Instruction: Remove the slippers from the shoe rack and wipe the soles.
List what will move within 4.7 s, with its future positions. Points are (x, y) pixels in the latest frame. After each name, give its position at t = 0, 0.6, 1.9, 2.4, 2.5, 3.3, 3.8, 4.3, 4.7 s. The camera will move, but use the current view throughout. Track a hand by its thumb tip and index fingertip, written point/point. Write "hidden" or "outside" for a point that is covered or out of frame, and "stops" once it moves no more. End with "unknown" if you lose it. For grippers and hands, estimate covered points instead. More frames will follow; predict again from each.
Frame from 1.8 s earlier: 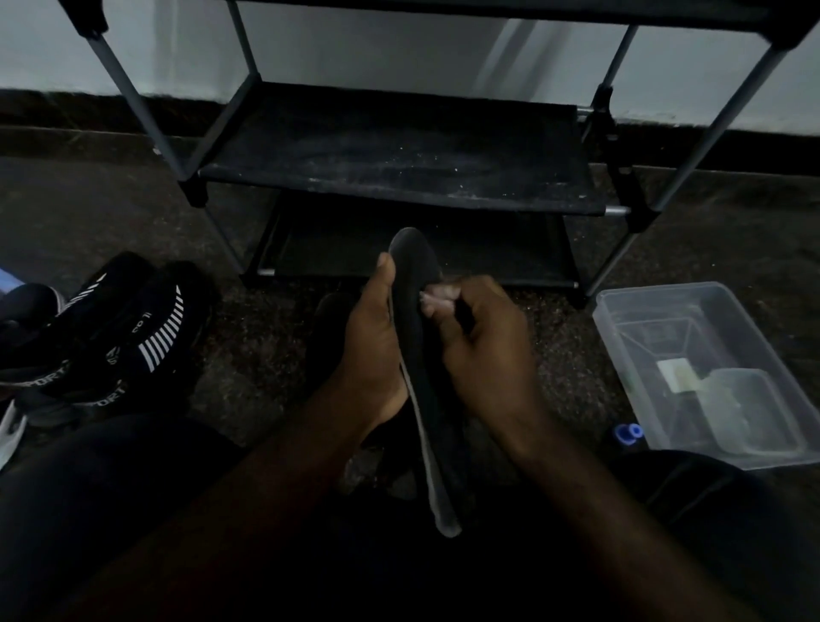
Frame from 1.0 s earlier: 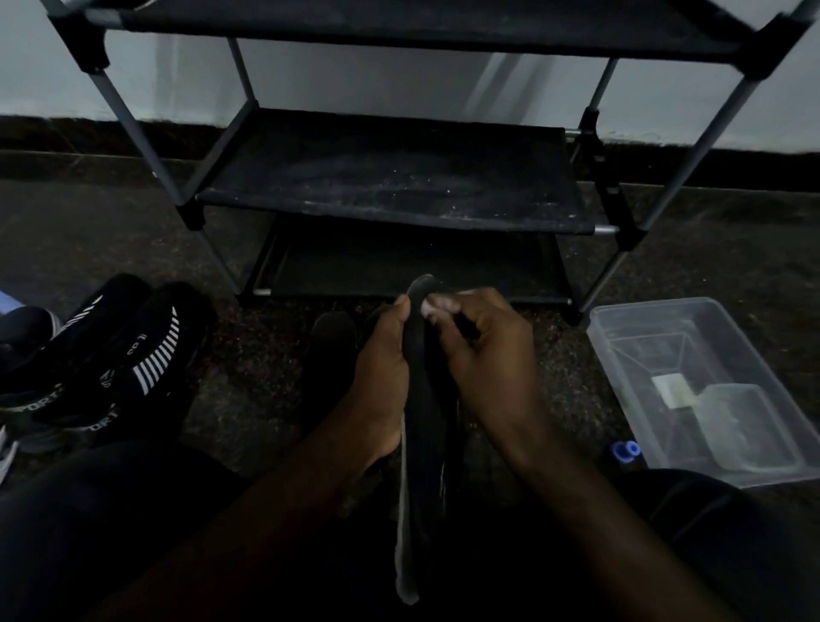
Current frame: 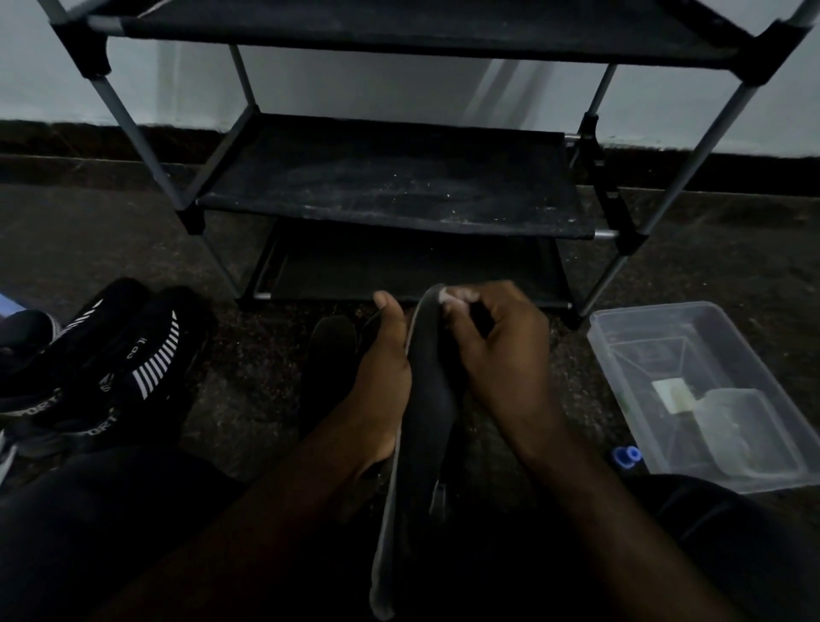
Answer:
black insole-like slipper: (420, 436) (415, 436) (421, 425) (426, 430) (432, 440) (431, 447) (430, 448) (396, 411) (419, 445)
crumpled white wipe: (450, 298) (412, 346) (475, 292) (434, 332) (454, 308) (434, 320) (433, 316) (414, 384) (440, 321)
left hand: (383, 296)/(458, 309) (378, 292)/(441, 315) (377, 287)/(430, 301) (387, 299)/(450, 314) (413, 310)/(460, 317) (407, 311)/(458, 328) (411, 310)/(461, 323) (360, 281)/(418, 303) (418, 310)/(464, 331)
right hand: (451, 298)/(447, 295) (412, 350)/(401, 346) (480, 287)/(477, 269) (441, 329)/(433, 322) (462, 307)/(457, 302) (432, 323)/(425, 313) (434, 318)/(426, 306) (406, 402)/(396, 398) (436, 325)/(437, 319)

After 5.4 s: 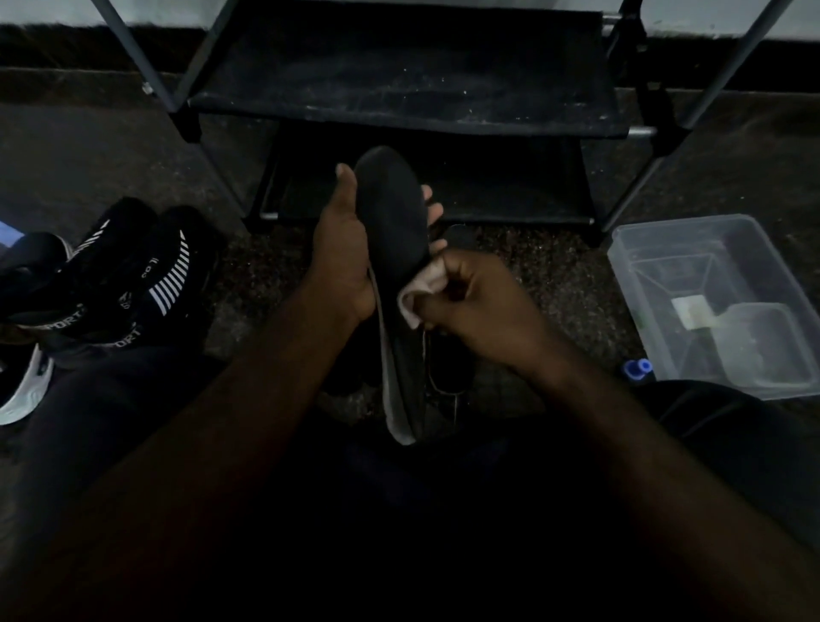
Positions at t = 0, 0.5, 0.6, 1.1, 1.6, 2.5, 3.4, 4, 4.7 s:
black insole-like slipper: (397, 285) (414, 247) (419, 247) (460, 308) (442, 304) (460, 301) (450, 302) (449, 282) (439, 290)
crumpled white wipe: (420, 290) (436, 272) (430, 276) (491, 201) (451, 231) (504, 199) (478, 225) (492, 230) (441, 281)
left hand: (341, 171)/(416, 187) (378, 171)/(451, 216) (385, 177)/(456, 219) (456, 224)/(505, 266) (427, 213)/(485, 240) (464, 223)/(504, 261) (456, 221)/(493, 252) (441, 204)/(485, 236) (407, 205)/(471, 237)
right hand: (409, 301)/(412, 302) (421, 278)/(422, 279) (422, 279)/(418, 283) (489, 204)/(486, 198) (453, 235)/(444, 222) (501, 201)/(498, 200) (475, 231)/(469, 229) (492, 232)/(489, 230) (436, 291)/(430, 279)

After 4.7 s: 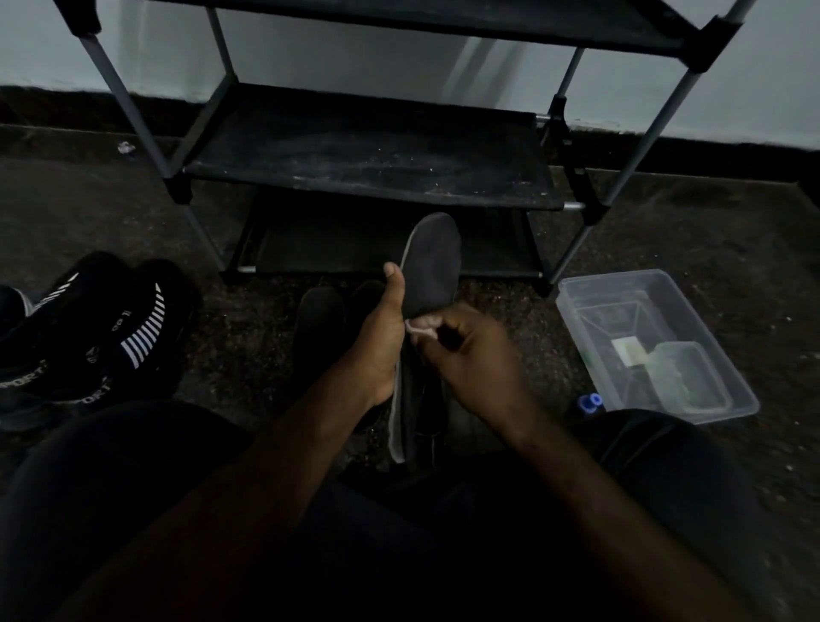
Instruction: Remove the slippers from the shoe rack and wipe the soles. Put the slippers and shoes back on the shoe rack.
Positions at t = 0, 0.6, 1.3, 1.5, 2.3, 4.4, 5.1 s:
black insole-like slipper: (418, 336) (375, 297) (449, 350) (448, 337) (445, 339) (472, 387) (472, 387)
crumpled white wipe: (420, 328) (389, 416) (581, 324) (652, 324) hidden (674, 386) (674, 386)
black insole-like slipper: (315, 344) (315, 344) (315, 344) (315, 344) (315, 344) (310, 339) (264, 227)
black insole-like slipper: (361, 314) (361, 314) (361, 314) (361, 314) (361, 314) (354, 342) (381, 220)
left hand: (389, 263)/(444, 289) (306, 245)/(379, 248) (436, 342)/(450, 312) (437, 339)/(441, 310) (432, 332)/(434, 304) (335, 362)/(305, 357) (240, 236)/(246, 217)
right hand: (417, 337)/(411, 327) (389, 410)/(382, 399) (582, 315)/(582, 312) (643, 320)/(643, 322) (681, 327)/(670, 336) (366, 378)/(376, 367) (400, 274)/(381, 243)

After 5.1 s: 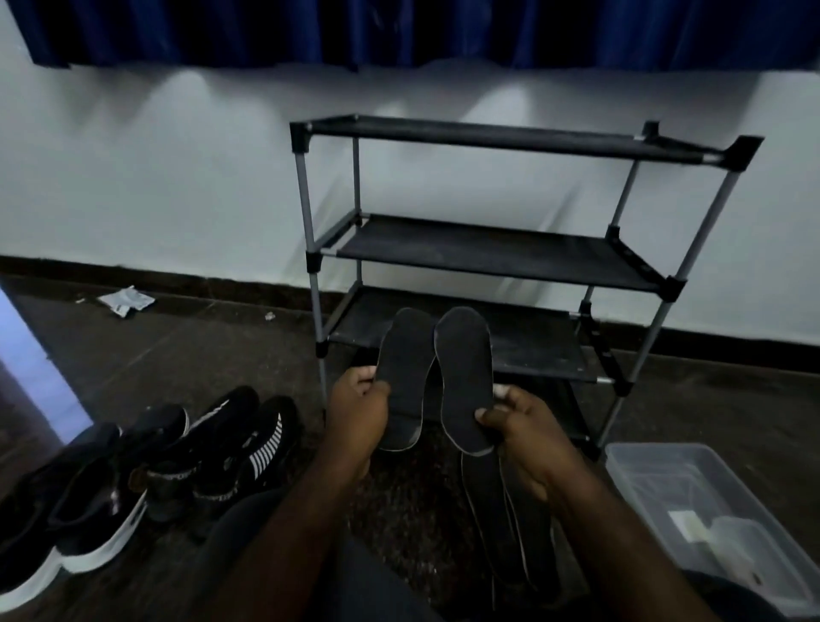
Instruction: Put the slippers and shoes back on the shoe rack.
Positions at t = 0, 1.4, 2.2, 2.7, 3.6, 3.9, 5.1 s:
black insole-like slipper: (536, 532) (536, 532) (536, 532) (536, 532) (523, 470) (531, 463) (595, 235)
black insole-like slipper: (402, 378) (411, 246) stops
black insole-like slipper: (465, 380) (450, 250) (453, 248) (446, 246) stops
black insole-like slipper: (489, 513) (489, 513) (489, 513) (489, 513) (480, 468) (478, 448) (541, 209)
left hand: (382, 382)/(386, 371) (412, 245)/(401, 245) (425, 230)/(395, 227) (469, 473)/(467, 487) (467, 500)/(466, 503) (451, 469)/(458, 464) (505, 231)/(505, 231)
right hand: (477, 415)/(466, 394) (462, 247)/(469, 250) (464, 241)/(474, 235) (527, 490)/(528, 496) (523, 483)/(523, 486) (534, 474)/(528, 474) (592, 251)/(590, 254)

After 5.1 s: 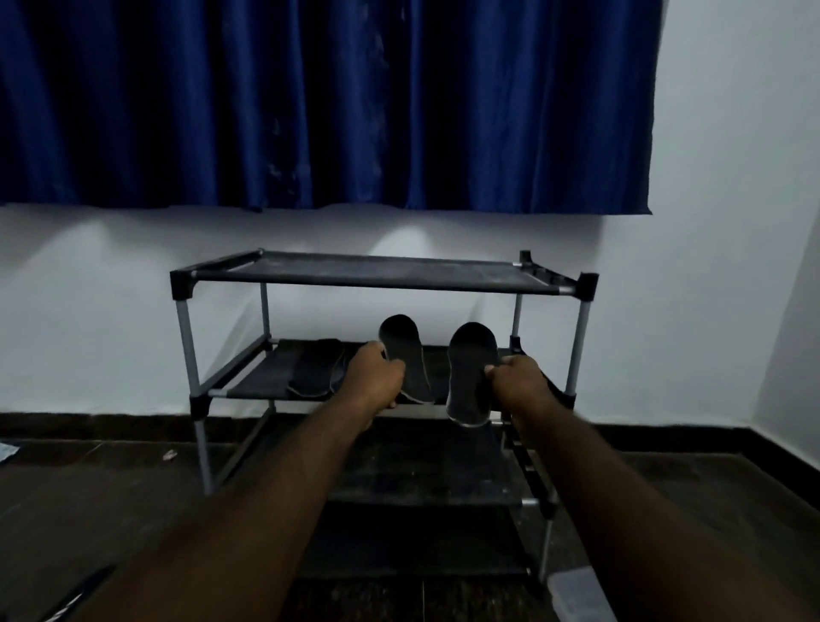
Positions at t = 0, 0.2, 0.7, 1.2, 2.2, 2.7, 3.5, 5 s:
black insole-like slipper: (470, 373) (475, 363) (459, 369) (456, 370) hidden hidden hidden (472, 356)
black insole-like slipper: (406, 359) (416, 354) (422, 367) (425, 368) hidden hidden hidden (430, 356)
black striped sports shoe: (74, 596) (74, 596) (74, 596) (74, 596) (74, 596) outside outside (461, 234)
black striped sports shoe: outside outside outside outside outside outside outside (516, 232)
left hand: (396, 364)/(398, 363) (405, 356)/(403, 362) (415, 369)/(402, 370) (410, 375)/(402, 371) outside outside outside (459, 213)/(458, 201)
right hand: (487, 373)/(484, 378) (494, 366)/(494, 370) (477, 363)/(479, 367) (470, 366)/(475, 375) outside outside outside (537, 237)/(529, 210)

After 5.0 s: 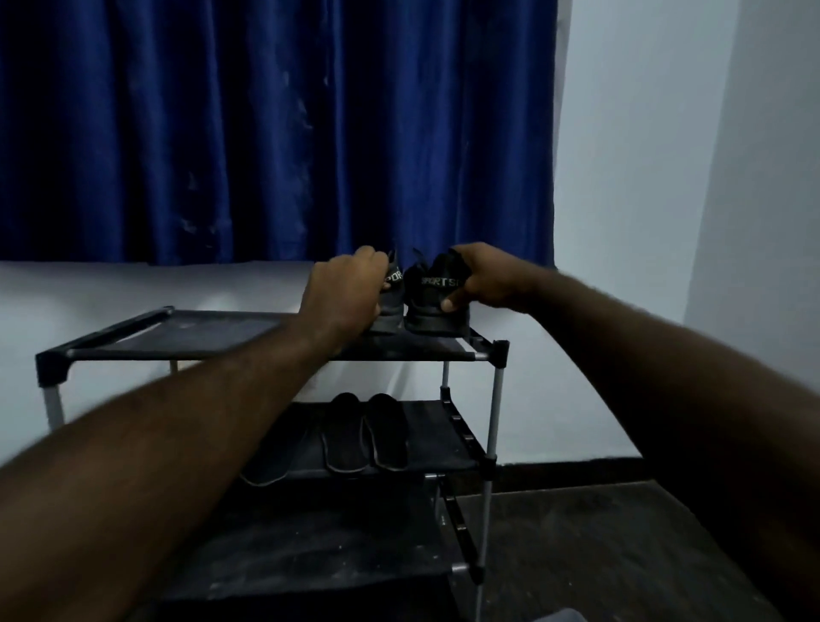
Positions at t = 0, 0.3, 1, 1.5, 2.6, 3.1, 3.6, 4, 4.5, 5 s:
black striped sports shoe: (383, 295) (378, 317) (373, 309) (375, 309) hidden hidden hidden (352, 306) stops
black striped sports shoe: (436, 295) (441, 318) (441, 313) (435, 312) hidden hidden hidden (420, 310) stops
dark sneaker with white sole: outside outside outside outside outside outside outside outside (96, 242) (174, 312)
dark sneaker with white sole: outside outside outside outside outside outside outside outside (210, 246) (252, 313)
left hand: (373, 285)/(371, 274) (383, 300)/(371, 282) (388, 339)/(377, 316) (390, 336)/(387, 321) outside outside unknown
right hand: (449, 309)/(440, 284) (452, 323)/(447, 304) (444, 340)/(451, 295) (439, 341)/(450, 292) outside outside unknown

